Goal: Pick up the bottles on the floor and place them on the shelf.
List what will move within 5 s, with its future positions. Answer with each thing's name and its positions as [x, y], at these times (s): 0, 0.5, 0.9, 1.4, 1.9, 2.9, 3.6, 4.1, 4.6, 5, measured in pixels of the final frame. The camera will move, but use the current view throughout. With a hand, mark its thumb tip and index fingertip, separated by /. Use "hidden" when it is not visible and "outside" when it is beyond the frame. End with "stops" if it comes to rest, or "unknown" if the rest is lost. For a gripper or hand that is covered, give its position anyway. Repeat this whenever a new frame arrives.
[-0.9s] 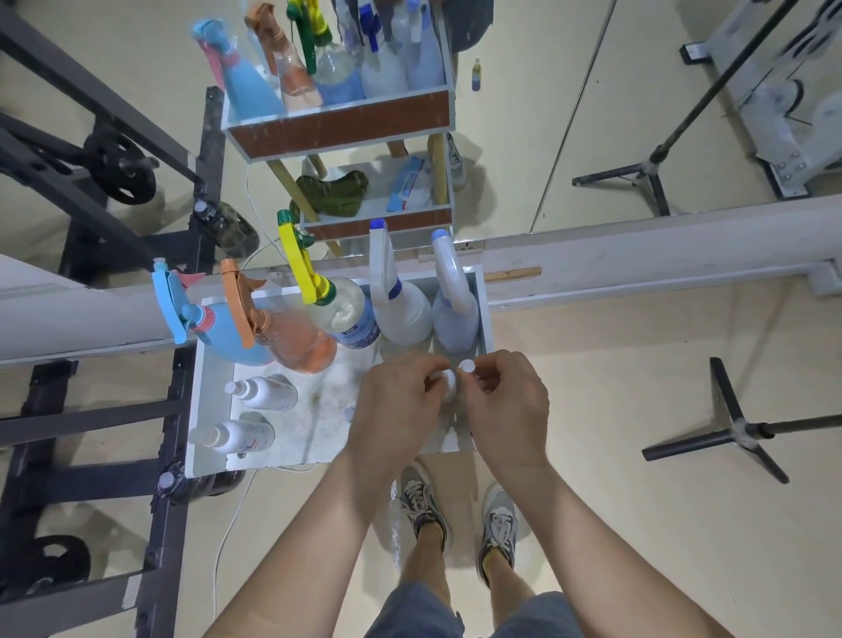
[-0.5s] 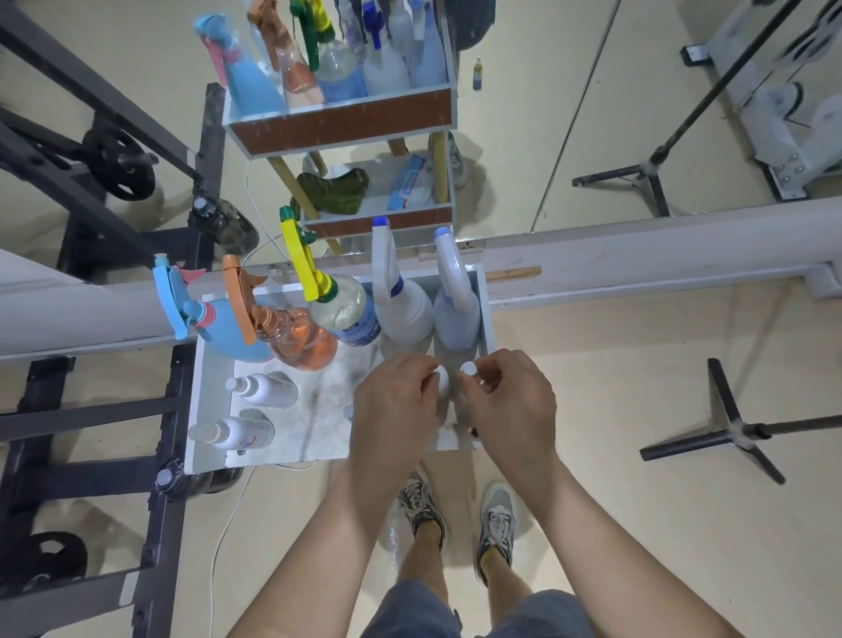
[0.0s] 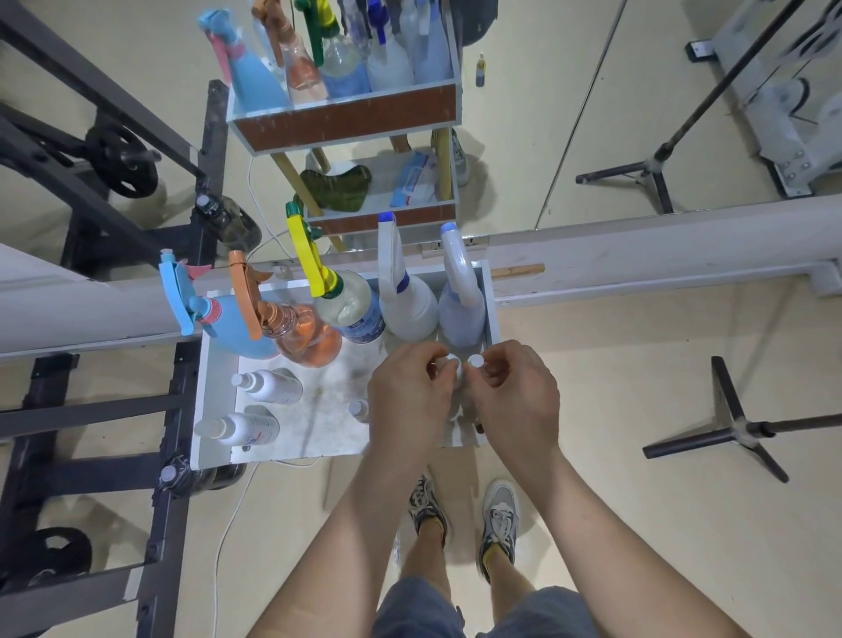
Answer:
small clear spray bottle: [359, 410] [359, 410] [359, 410] [380, 394] [414, 371] [393, 373] hidden hidden hidden hidden
small white spray bottle: [270, 385] [270, 385] [270, 385] [270, 385] [270, 385] [252, 385] [377, 370] [389, 369] [421, 371] [418, 369]
small white spray bottle with red print: [242, 429] [242, 429] [242, 429] [242, 429] [242, 429] [218, 424] [286, 401] [337, 387] [387, 373] [389, 372]
left hand: [446, 362]/[447, 359] [442, 361]/[447, 354] [325, 414]/[343, 387] [369, 386]/[369, 395] [417, 369]/[419, 354] [207, 438]/[197, 406] [268, 403]/[271, 407] [352, 367]/[353, 346] [366, 380]/[369, 380] [376, 368]/[370, 376]
right hand: [469, 362]/[481, 365] [474, 362]/[473, 345] [428, 396]/[421, 376] [427, 376]/[419, 353] [456, 376]/[452, 348] [246, 389]/[239, 359] [356, 372]/[369, 377] [372, 374]/[376, 359] [417, 373]/[414, 368] [415, 360]/[418, 370]

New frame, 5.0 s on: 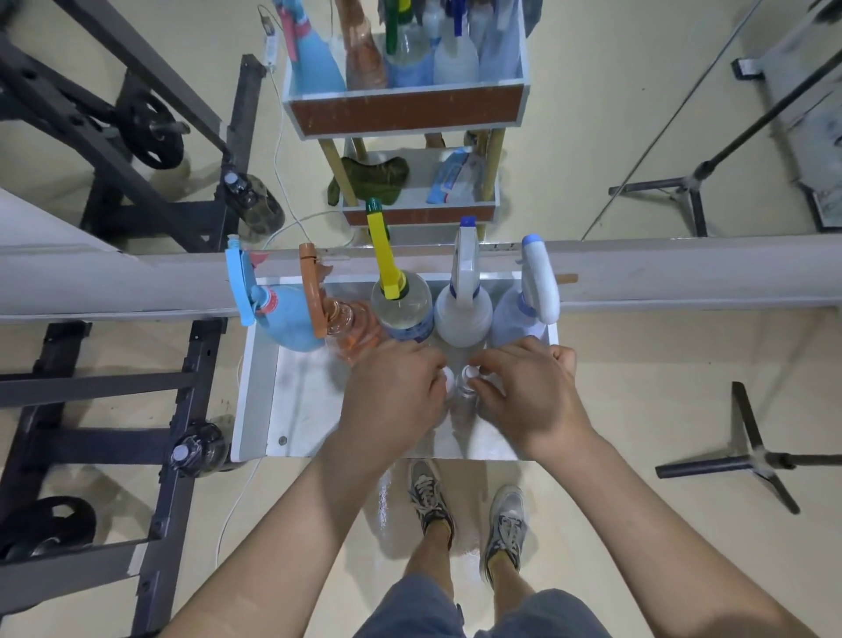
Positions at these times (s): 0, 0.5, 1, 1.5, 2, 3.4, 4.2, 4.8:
small white spray bottle: [470, 379] [468, 376] [468, 378] [426, 375] [428, 381] [429, 381] [439, 380] [439, 380]
small white spray bottle with red print: [446, 381] [442, 379] [422, 379] [401, 380] [397, 381] [399, 380] [402, 376] [410, 375]
left hand: [438, 377]/[429, 384] [435, 369]/[418, 385] [439, 359]/[435, 361] [390, 380]/[399, 358] [400, 372]/[394, 365] [392, 381]/[391, 372] [437, 392]/[431, 356] [435, 395]/[438, 361]
right hand: [477, 372]/[479, 382] [474, 376]/[475, 379] [469, 371]/[470, 374] [423, 388]/[420, 359] [457, 376]/[437, 375] [435, 366]/[430, 368] [541, 397]/[546, 342] [534, 388]/[524, 364]

